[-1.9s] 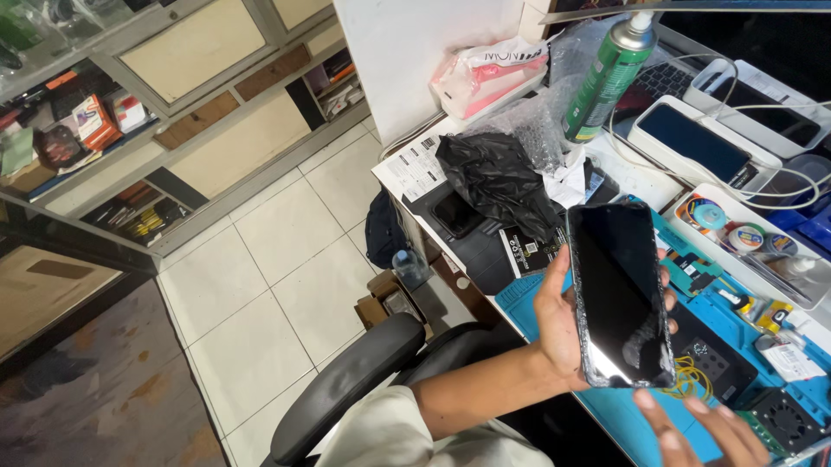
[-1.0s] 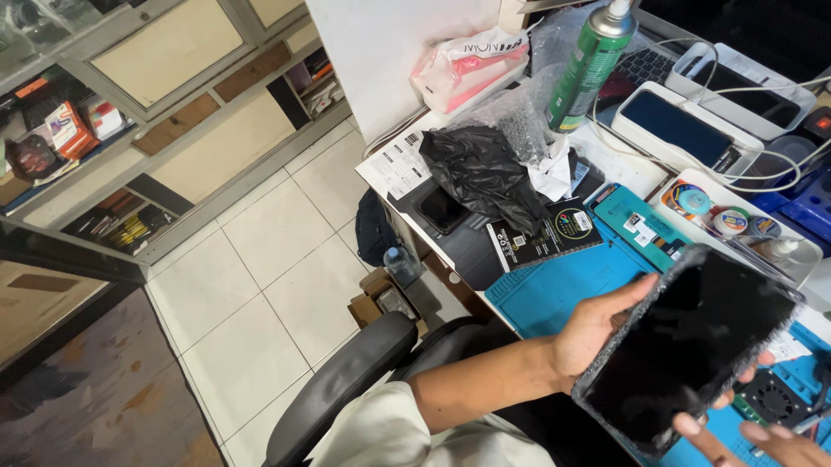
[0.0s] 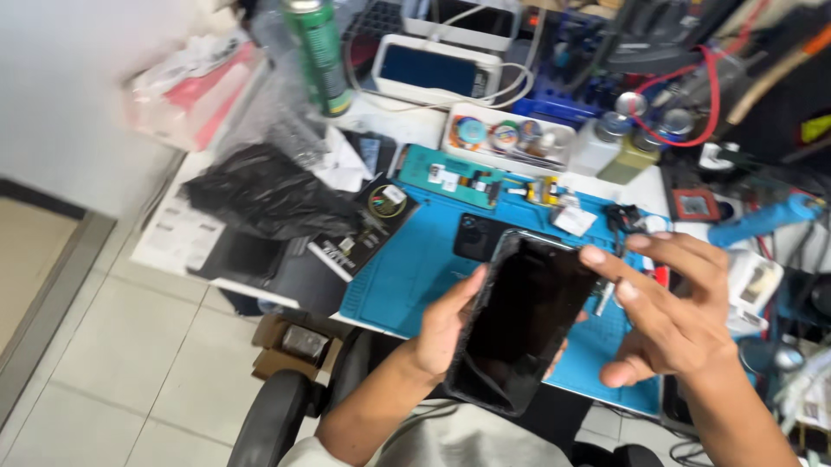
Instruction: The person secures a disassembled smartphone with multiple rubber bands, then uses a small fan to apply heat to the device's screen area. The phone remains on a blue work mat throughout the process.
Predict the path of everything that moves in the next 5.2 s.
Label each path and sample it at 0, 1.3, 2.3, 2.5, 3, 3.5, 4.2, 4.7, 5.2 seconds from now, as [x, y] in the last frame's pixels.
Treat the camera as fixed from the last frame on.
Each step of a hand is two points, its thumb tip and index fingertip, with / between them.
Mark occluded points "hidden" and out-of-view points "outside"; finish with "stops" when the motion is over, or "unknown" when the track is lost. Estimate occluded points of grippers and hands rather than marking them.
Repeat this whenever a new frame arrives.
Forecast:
smartphone without back cover: [522, 322] [557, 318] [569, 258] [564, 257] [580, 286] [572, 312] [586, 343] [580, 359] [583, 313]
left hand: [478, 262]/[563, 283] [525, 263]/[584, 271] [518, 217]/[609, 216] [508, 214]/[605, 213] [537, 224]/[637, 240] [535, 249]/[618, 270] [548, 284]/[632, 316] [552, 299]/[618, 339] [545, 254]/[635, 280]
right hand: [599, 376]/[620, 274] [555, 416]/[566, 302] outside/[619, 440] outside/[710, 457] outside/[761, 458] outside/[662, 435] outside/[798, 407] outside/[722, 352] outside/[528, 411]

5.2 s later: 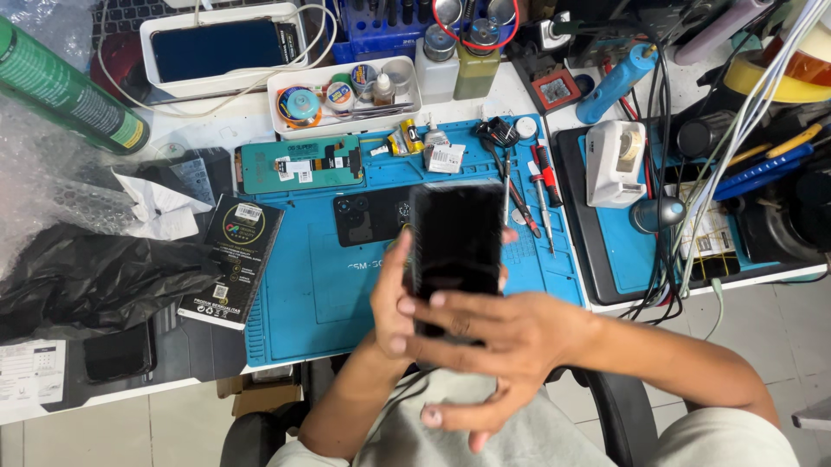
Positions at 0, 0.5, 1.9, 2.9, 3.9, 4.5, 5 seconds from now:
smartphone without back cover: [456, 266] [390, 233] [419, 286] [417, 293] [418, 288] [408, 285] [408, 285]
left hand: [398, 221]/[488, 212] [327, 250]/[396, 183] [351, 292]/[377, 254] [389, 347]/[380, 271] [392, 344]/[380, 266] [391, 359]/[370, 254] [394, 243]/[418, 235]
right hand: [483, 454]/[430, 404] [442, 334]/[519, 222] [480, 269]/[457, 217] [476, 324]/[466, 253] [471, 327]/[473, 223] [485, 255]/[481, 239] [494, 229]/[485, 227]

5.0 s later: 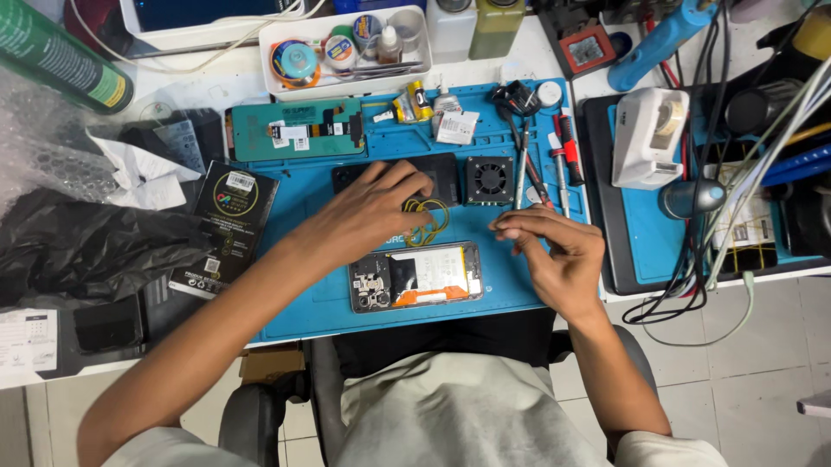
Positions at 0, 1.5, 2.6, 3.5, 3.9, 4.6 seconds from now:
left hand: [402, 231]/[428, 225] [367, 215]/[370, 131] [408, 227]/[413, 213] [272, 224]/[273, 214] [268, 224]/[270, 217] [283, 249]/[272, 221]
right hand: [510, 226]/[501, 224] [497, 208]/[485, 192] [395, 219]/[427, 130] [481, 174]/[472, 166] [511, 163]/[512, 166] [585, 157]/[574, 143]

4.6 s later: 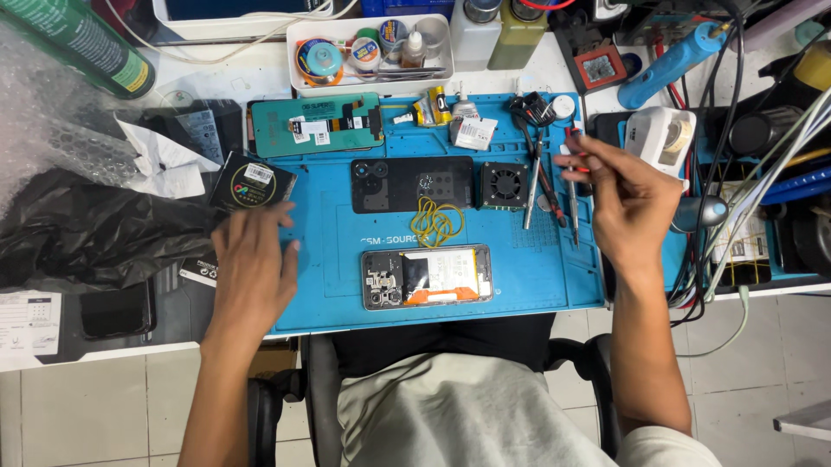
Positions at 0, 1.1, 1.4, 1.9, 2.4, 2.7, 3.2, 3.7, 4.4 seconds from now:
smartphone without back cover: [426, 276] [423, 290] [382, 269] [347, 259] [379, 256] [425, 270] [449, 267] [457, 230] [426, 232]
yellow rubber band: hidden [427, 225] [417, 224] [430, 232] [498, 208] [498, 194] [479, 206] [497, 208] [457, 212]
left hand: [295, 246]/[286, 218] [395, 342]/[353, 226] [335, 303]/[299, 208] [261, 210]/[322, 156] [317, 191]/[378, 157] [368, 196]/[443, 185] [460, 255]/[436, 181] [465, 257]/[441, 200] [449, 247]/[435, 217]
right hand: [595, 159]/[585, 145] [462, 234]/[446, 205] [427, 251]/[421, 242] [432, 256]/[422, 199] [531, 209]/[511, 181] [483, 213]/[524, 134] [471, 219]/[506, 122] [490, 211]/[545, 106] [457, 270]/[540, 113]

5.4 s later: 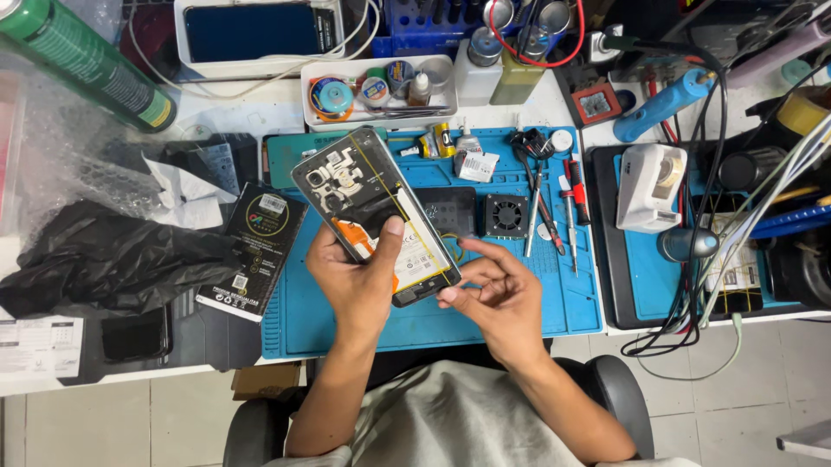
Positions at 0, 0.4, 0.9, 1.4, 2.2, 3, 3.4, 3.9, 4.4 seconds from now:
smartphone without back cover: [377, 217] [367, 213] [359, 215] [351, 254] [370, 237] [379, 238] [362, 238] [363, 239] [389, 254]
yellow rubber band: [396, 208] [389, 207] [379, 209] [372, 230] [346, 233] [357, 230] [341, 234] [341, 235] [368, 254]
yellow rubber band: hidden hidden hidden hidden hidden hidden [425, 238] [423, 242] [458, 230]
left hand: [395, 221]/[379, 210] [384, 220]/[370, 210] [376, 223]/[361, 215] [355, 281]/[382, 209] [382, 254]/[365, 217] [389, 248]/[373, 224] [372, 243]/[360, 218] [374, 248]/[360, 221] [334, 232]/[394, 210]
right hand: [447, 293]/[460, 243] [436, 293]/[426, 271] [437, 287]/[427, 260] [427, 308]/[409, 312] [434, 258]/[435, 252] [441, 245]/[430, 226] [442, 247]/[430, 237] [429, 255]/[423, 243] [463, 231]/[473, 207]

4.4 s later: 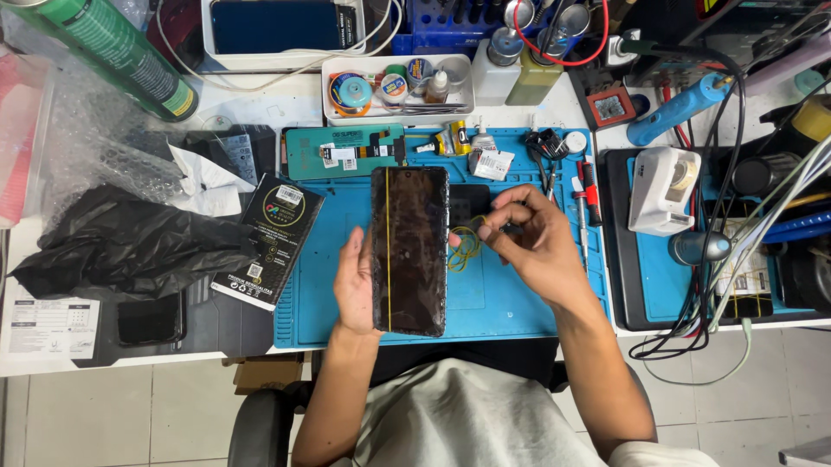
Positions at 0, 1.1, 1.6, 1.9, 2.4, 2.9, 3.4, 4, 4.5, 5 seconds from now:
smartphone without back cover: [409, 252] [430, 247] [444, 253] [444, 250] [458, 258] [457, 252] [441, 234] [425, 230] [422, 248] [411, 250]
yellow rubber band: [388, 250] [413, 244] [427, 243] [426, 242] [439, 247] [438, 241] [419, 230] [408, 236] [403, 253] [400, 257]
yellow rubber band: [478, 231] [519, 216] [548, 207] [529, 215] [533, 213] [479, 246] [456, 231] [449, 230] [447, 245] [439, 247]
left hand: [356, 227]/[416, 208] [443, 258]/[434, 217] [458, 260]/[435, 207] [457, 255]/[436, 205] [464, 258]/[450, 214] [464, 251]/[454, 220] [448, 227]/[435, 202] [403, 237]/[406, 182] [346, 223]/[370, 159] [343, 225]/[384, 164]
right hand: [483, 232]/[494, 209] [530, 237]/[521, 198] [545, 220]/[547, 179] [541, 230]/[538, 190] [510, 235]/[588, 150] [458, 301]/[503, 193] [467, 305]/[506, 225] [464, 308]/[484, 273] [465, 332]/[483, 288] [463, 335]/[480, 291]

